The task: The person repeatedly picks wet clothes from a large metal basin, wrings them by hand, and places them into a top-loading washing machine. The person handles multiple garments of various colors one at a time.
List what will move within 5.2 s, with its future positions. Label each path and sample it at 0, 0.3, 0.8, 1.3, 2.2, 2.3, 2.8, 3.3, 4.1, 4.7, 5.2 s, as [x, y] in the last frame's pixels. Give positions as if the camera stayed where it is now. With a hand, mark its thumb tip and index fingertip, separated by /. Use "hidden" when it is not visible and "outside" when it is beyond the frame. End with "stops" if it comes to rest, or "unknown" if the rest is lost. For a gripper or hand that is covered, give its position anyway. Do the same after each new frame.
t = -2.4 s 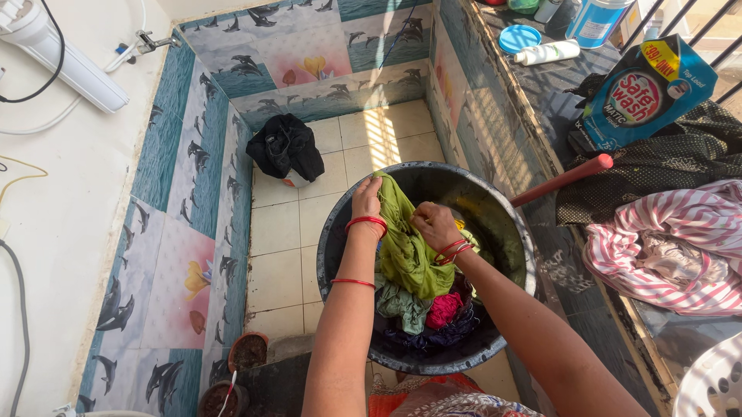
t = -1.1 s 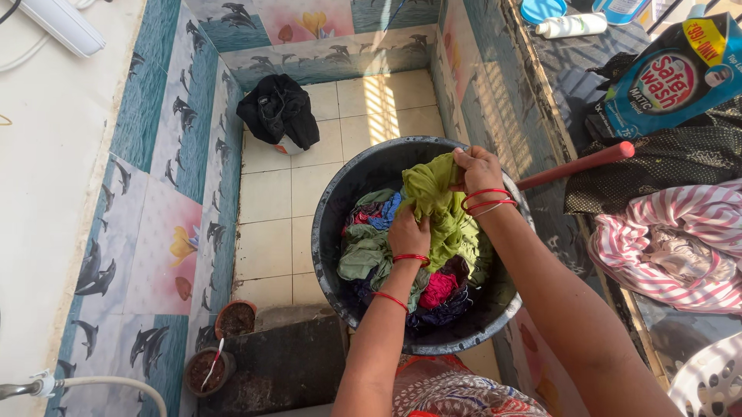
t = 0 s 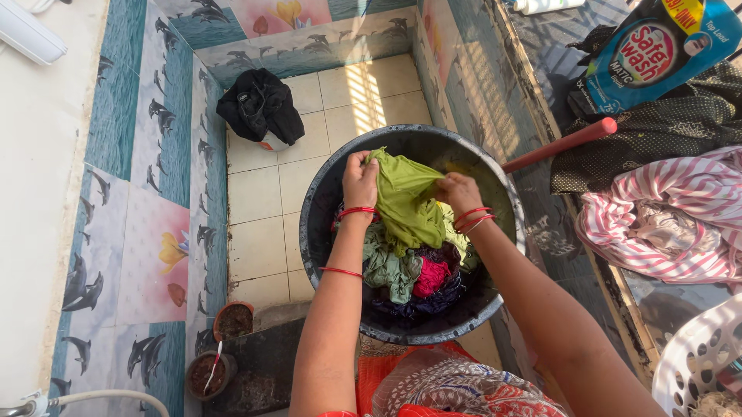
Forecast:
lime green garment: [408, 203] [420, 193] [447, 169] [444, 188] [437, 181] [431, 181] [447, 173] [422, 194] [462, 187] [448, 189] [447, 181]
left hand: [375, 159]/[373, 156] [363, 173]/[344, 171] [412, 205]/[393, 185] [453, 162]/[448, 130] [386, 179]/[387, 170] [382, 172]/[385, 161] [395, 202]/[378, 188] [367, 168]/[406, 166] [459, 179]/[435, 160] [438, 176]/[423, 172] [414, 169]/[390, 153]
right hand: [438, 181]/[433, 184] [463, 113]/[460, 117] [510, 83]/[502, 90] [442, 178]/[456, 155] [505, 138]/[486, 140] [488, 160]/[480, 163] [507, 149]/[478, 143] [453, 156]/[432, 161] [475, 150]/[445, 153] [457, 166]/[445, 164] [467, 160]/[452, 157]

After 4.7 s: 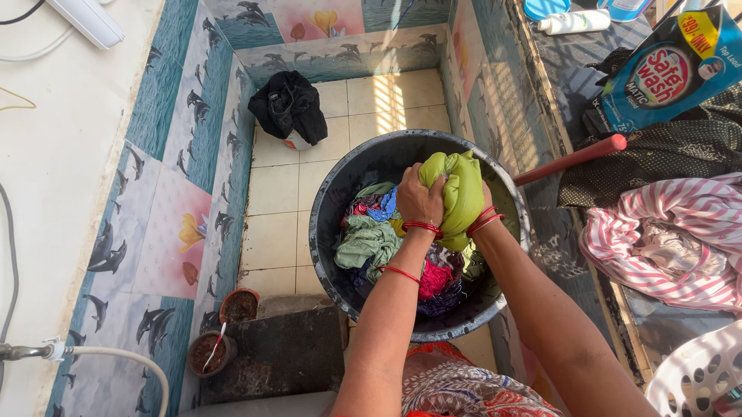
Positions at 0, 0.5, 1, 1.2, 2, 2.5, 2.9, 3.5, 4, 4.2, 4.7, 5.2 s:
lime green garment: [456, 191] [455, 183] [456, 182] [451, 186] [262, 260] outside outside outside outside outside hidden hidden
left hand: [445, 175]/[431, 171] [421, 167]/[400, 151] [413, 187]/[435, 195] [411, 195]/[433, 213] [203, 286]/[223, 255] outside outside outside outside outside/[90, 376] [262, 239]/[296, 222] [383, 222]/[391, 217]
right hand: [466, 170]/[455, 167] [476, 164]/[462, 161] [457, 177]/[460, 168] [462, 175]/[455, 167] [279, 234]/[254, 238] outside outside outside outside [90, 391]/[103, 391] [321, 231]/[315, 237] [415, 222]/[409, 224]

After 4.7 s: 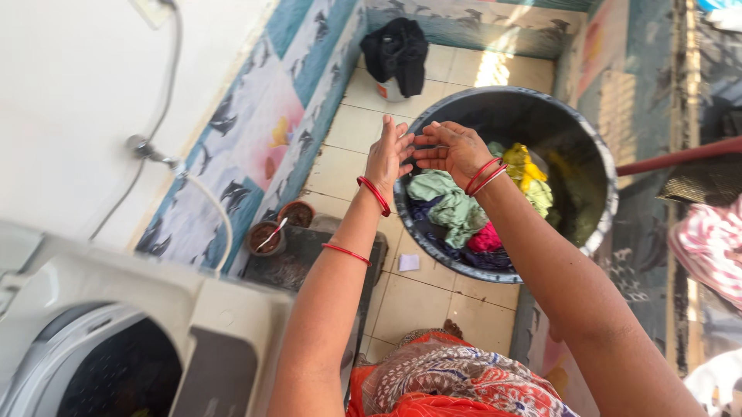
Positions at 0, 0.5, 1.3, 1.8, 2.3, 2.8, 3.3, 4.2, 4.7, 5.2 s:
bright pink cloth: [485, 239] [485, 239] [473, 244] [503, 178] [514, 140] [519, 145] [555, 136] [538, 146] [537, 148] [471, 149]
left hand: [385, 117]/[404, 126] [473, 158]/[475, 164] [456, 199]/[455, 209] [459, 178]/[458, 191] [472, 129]/[503, 143] [506, 114]/[507, 118] [584, 132]/[574, 104] [567, 117]/[549, 124] [553, 110]/[539, 128] [448, 116]/[462, 121]
right hand: [436, 125]/[426, 133] [500, 169]/[492, 172] [477, 253]/[480, 239] [520, 172]/[526, 161] [546, 112]/[553, 101] [559, 138]/[540, 137] [560, 124]/[541, 119] [548, 138]/[538, 143] [543, 134]/[529, 138] [511, 114]/[481, 133]

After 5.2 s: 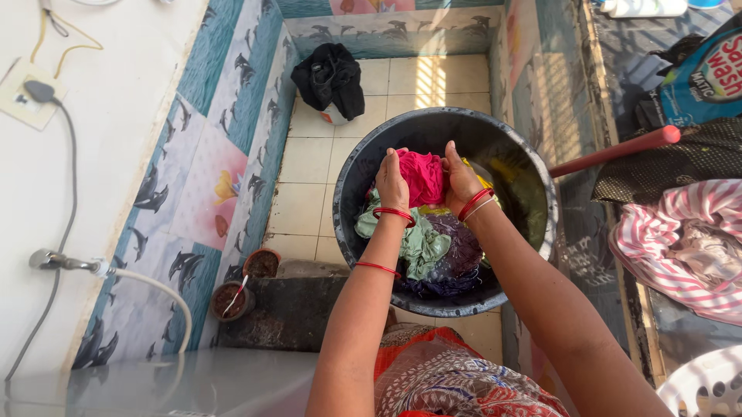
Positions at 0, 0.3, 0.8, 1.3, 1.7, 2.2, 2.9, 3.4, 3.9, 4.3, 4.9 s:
bright pink cloth: [422, 177] [379, 192] [290, 224] [103, 371] outside outside outside hidden hidden hidden hidden
sage green garment: [490, 228] [490, 228] [490, 228] [490, 228] [490, 228] [490, 228] [490, 228] [490, 228] [490, 228] [490, 228] [485, 179]
left hand: [389, 152]/[406, 152] [341, 176]/[347, 170] [247, 236]/[245, 225] outside/[25, 404] outside outside [288, 202]/[306, 198] [413, 200]/[418, 201] [425, 236]/[415, 237] [437, 227]/[427, 225] [438, 218]/[435, 220]
right hand: [453, 141]/[427, 163] [399, 156]/[380, 174] [285, 196]/[279, 207] [33, 381]/[46, 378] outside outside [325, 193]/[317, 206] [435, 187]/[430, 195] [463, 229]/[468, 233] [469, 233]/[473, 232] [480, 225]/[502, 213]

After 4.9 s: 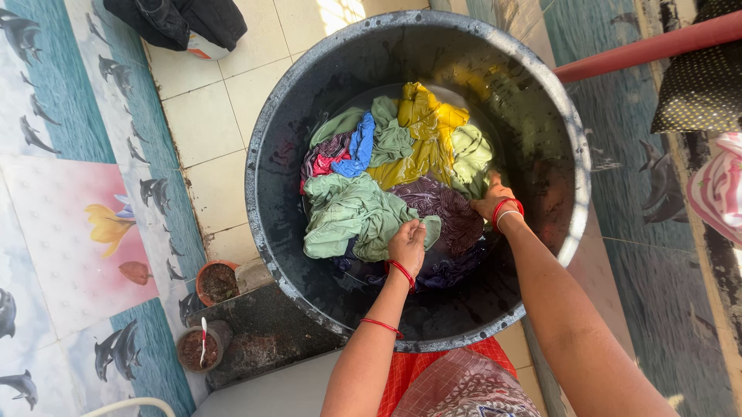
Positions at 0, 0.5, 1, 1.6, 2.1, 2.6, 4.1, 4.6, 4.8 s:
sage green garment: [471, 160] [474, 191] [479, 186] [485, 162] [417, 184] [460, 175] [485, 166] [482, 158] [482, 156]
left hand: [424, 224]/[419, 221] [448, 236]/[420, 201] [469, 215]/[430, 162] [427, 170]/[424, 161] [395, 188]/[401, 188] [438, 149]/[442, 153] [475, 191]/[435, 144] [458, 156]/[465, 110] [474, 164]/[491, 116]
right hand: [472, 204]/[494, 178] [493, 204]/[495, 210] [521, 182]/[538, 201] [565, 135]/[552, 139] [453, 225]/[470, 169] [445, 250]/[454, 183] [520, 157]/[493, 151] [485, 203]/[538, 97] [462, 217]/[526, 103]

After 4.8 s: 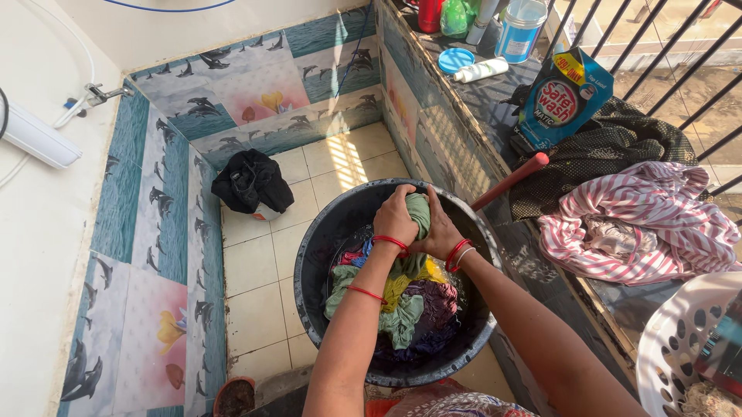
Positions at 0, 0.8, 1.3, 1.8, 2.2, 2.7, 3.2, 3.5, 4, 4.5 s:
sage green garment: [417, 217] [426, 201] [418, 220] [434, 259] [421, 240] [420, 237] [430, 226] [426, 241] [430, 250] [425, 253]
left hand: [408, 215]/[412, 188] [412, 227]/[375, 211] [406, 219]/[401, 169] [404, 212]/[404, 197] [387, 220]/[406, 235] [387, 233]/[410, 221] [382, 213]/[384, 209] [410, 213]/[412, 221] [432, 232]/[421, 225] [431, 242]/[418, 232]
right hand: [407, 249]/[431, 184] [454, 190]/[458, 170] [415, 248]/[434, 191] [420, 246]/[421, 223] [422, 233]/[419, 218] [433, 211]/[430, 206] [474, 199]/[471, 198] [447, 222]/[441, 226] [434, 232]/[431, 242] [426, 247]/[425, 254]

